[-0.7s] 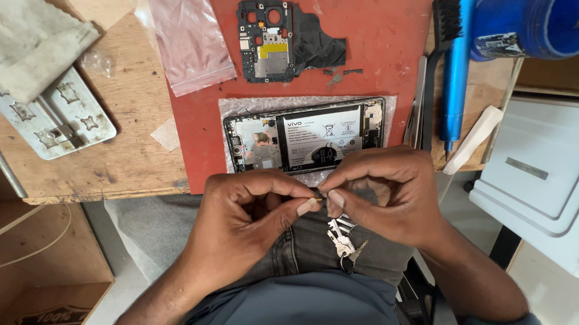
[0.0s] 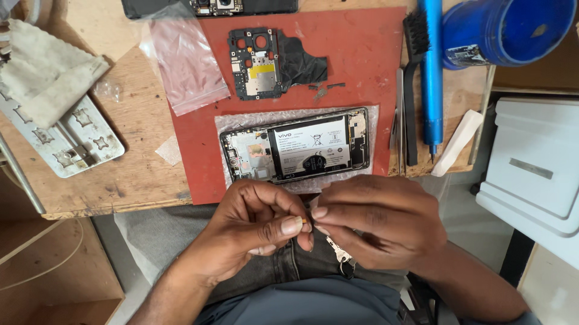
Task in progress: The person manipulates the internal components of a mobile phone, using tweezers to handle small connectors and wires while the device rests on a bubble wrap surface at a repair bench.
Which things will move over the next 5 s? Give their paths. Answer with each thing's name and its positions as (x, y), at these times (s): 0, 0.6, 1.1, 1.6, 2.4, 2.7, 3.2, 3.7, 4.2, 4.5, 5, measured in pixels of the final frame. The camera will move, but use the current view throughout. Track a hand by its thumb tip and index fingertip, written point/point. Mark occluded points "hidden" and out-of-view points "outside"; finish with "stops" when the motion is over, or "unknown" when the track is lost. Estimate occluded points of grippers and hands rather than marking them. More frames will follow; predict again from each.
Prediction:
small black and orange flex cable: (308, 219) (306, 209) (309, 190) (312, 188) (308, 205) (312, 209) (313, 210) (331, 220) (333, 212) stops
left hand: (295, 220)/(301, 224) (300, 223)/(306, 203) (303, 198)/(306, 189) (299, 195)/(305, 189) (297, 205)/(305, 202) (301, 212)/(306, 207) (305, 226)/(312, 205) (309, 233)/(323, 215) (304, 220)/(317, 206) (293, 213)/(311, 201) (311, 215)/(315, 203)
right hand: (315, 223)/(319, 207) (319, 206)/(320, 197) (325, 189)/(317, 186) (326, 192)/(322, 177) (318, 204)/(321, 193) (316, 211)/(324, 203) (332, 210)/(338, 197) (344, 218)/(349, 208) (356, 211)/(355, 202) (353, 210)/(354, 201) (350, 212)/(355, 204)

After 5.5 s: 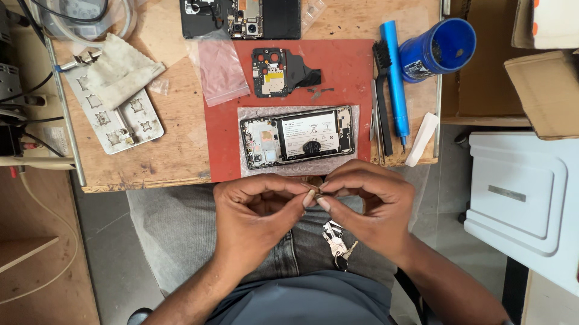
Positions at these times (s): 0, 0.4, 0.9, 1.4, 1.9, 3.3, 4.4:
small black and orange flex cable: (318, 193) (317, 194) (317, 193) (314, 191) (321, 186) (308, 183) (314, 183)
left hand: (305, 197)/(305, 188) (305, 199)/(301, 183) (308, 200)/(304, 183) (299, 193)/(297, 178) (314, 195)/(313, 187) (298, 182)/(304, 183) (305, 187)/(306, 177)
right hand: (324, 199)/(325, 186) (325, 199)/(326, 189) (322, 197)/(323, 187) (331, 193)/(324, 179) (327, 190)/(323, 186) (312, 192)/(317, 180) (325, 187)/(323, 178)

